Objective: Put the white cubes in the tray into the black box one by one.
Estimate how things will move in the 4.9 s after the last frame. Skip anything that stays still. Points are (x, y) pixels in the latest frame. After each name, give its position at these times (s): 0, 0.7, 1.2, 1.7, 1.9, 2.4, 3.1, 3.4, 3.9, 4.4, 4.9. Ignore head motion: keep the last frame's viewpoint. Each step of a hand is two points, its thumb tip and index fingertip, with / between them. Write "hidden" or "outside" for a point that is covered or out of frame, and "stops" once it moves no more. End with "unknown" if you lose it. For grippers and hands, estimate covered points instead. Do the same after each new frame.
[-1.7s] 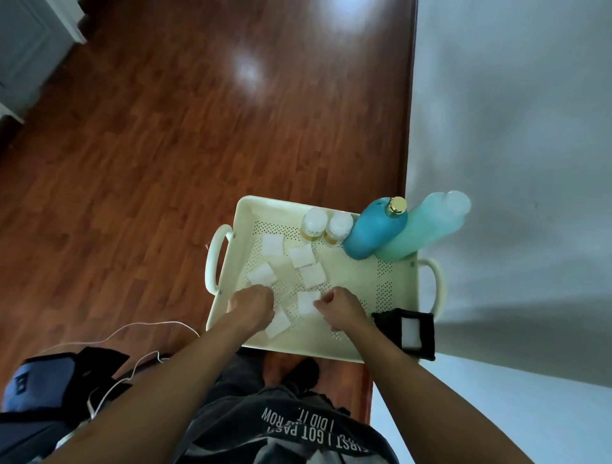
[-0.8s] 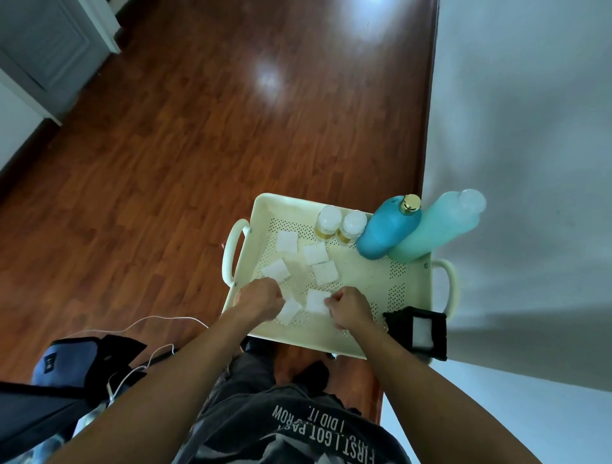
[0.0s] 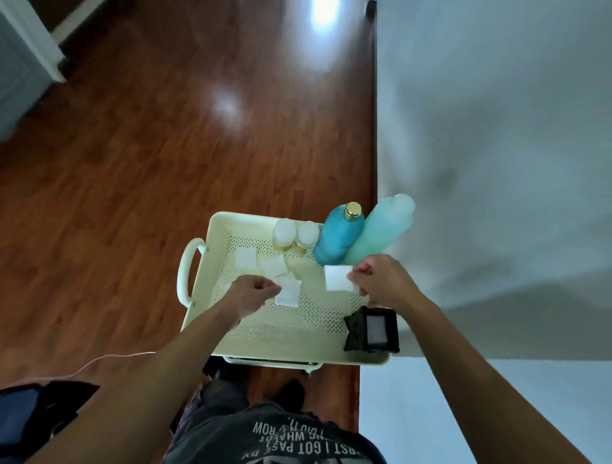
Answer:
white square pad: (338, 278) (385, 329) (379, 332) (377, 330) (376, 331) (385, 334) hidden hidden hidden hidden hidden
white square pad: (288, 294) (318, 298) (324, 299) (332, 295) (337, 296) (368, 314) (381, 327) (371, 327) (371, 328) (375, 328) (379, 328)
left hand: (279, 287)/(276, 293) (309, 291)/(304, 298) (317, 293)/(310, 301) (324, 290)/(317, 298) (329, 292)/(325, 298) (359, 308)/(355, 313) (375, 327)/(374, 330) (369, 330)/(366, 332) (336, 320)/(332, 325) (274, 297)/(268, 300) (239, 280)/(234, 263)
right hand: (351, 274)/(355, 278) (394, 322)/(402, 331) (391, 318)/(387, 322) (393, 326)/(389, 325) (389, 329)/(387, 322) (398, 315)/(398, 314) (390, 320)/(389, 319) (383, 326)/(389, 331) (376, 324)/(382, 325) (322, 281)/(323, 285) (294, 286)/(299, 284)

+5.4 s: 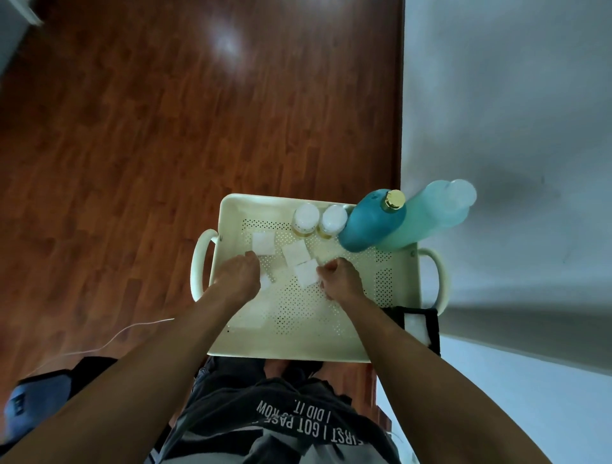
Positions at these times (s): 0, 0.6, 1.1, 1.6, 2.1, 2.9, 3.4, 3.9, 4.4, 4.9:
white square pad: (307, 273) (316, 270) (353, 276) (410, 300) (423, 337) (418, 336) (417, 334) (425, 348) hidden hidden
white square pad: (264, 281) (279, 283) (308, 287) (352, 298) (368, 302) (370, 307) (383, 312) (409, 317) (415, 325) (408, 328)
left hand: (248, 270)/(248, 264) (271, 271)/(268, 280) (301, 276)/(298, 285) (343, 292)/(340, 299) (360, 298)/(358, 304) (363, 304)/(359, 311) (375, 309)/(371, 315) (404, 316)/(400, 322) (413, 327)/(412, 336) (408, 330)/(408, 334)
right hand: (317, 268)/(323, 271) (328, 263)/(328, 268) (370, 264)/(381, 281) (429, 293)/(426, 302) (441, 333)/(439, 342) (435, 333)/(431, 332) (433, 328)/(425, 330) (450, 331)/(449, 330) (441, 332)/(439, 328) (427, 329)/(426, 322)

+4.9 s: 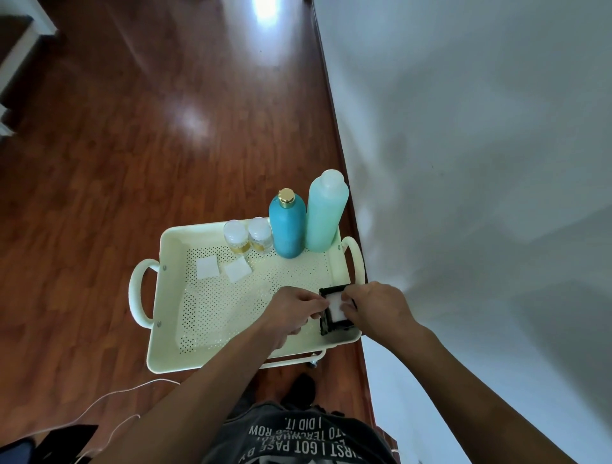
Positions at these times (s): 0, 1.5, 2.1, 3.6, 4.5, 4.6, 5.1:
white square pad: (237, 270) (237, 270) (235, 267) (262, 267) (340, 307) (341, 307) (345, 304)
white square pad: (208, 267) (208, 267) (211, 264) (232, 269) (301, 285) (306, 289) (324, 300)
left hand: (325, 303)/(326, 306) (204, 280)/(202, 285) (200, 265)/(197, 271) (221, 273)/(224, 278) (288, 294)/(289, 298) (292, 296)/(292, 301) (313, 307)/(311, 312)
right hand: (343, 298)/(345, 295) (262, 280)/(263, 281) (241, 261)/(247, 260) (275, 258)/(284, 270) (356, 304)/(357, 312) (355, 303)/(356, 310) (354, 305)/(362, 308)

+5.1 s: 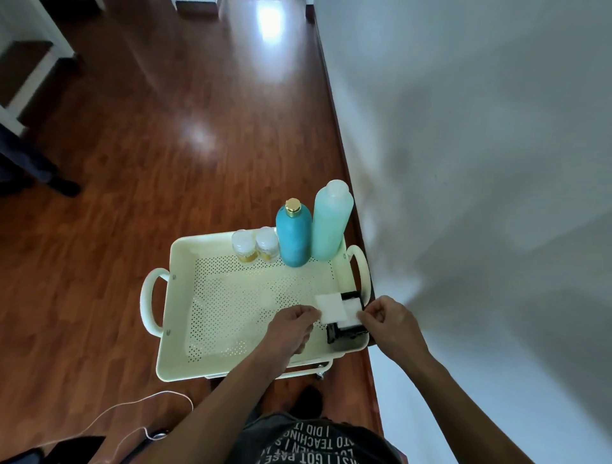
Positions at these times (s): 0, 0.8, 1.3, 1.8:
white square pad: (330, 308) (349, 312) stops
left hand: (319, 315)/(317, 320) (339, 315)/(337, 319) (336, 317)/(329, 310) (346, 314)/(339, 303)
right hand: (359, 312)/(367, 316) (365, 313)/(367, 306) (359, 316)/(359, 302) (358, 316)/(355, 303)

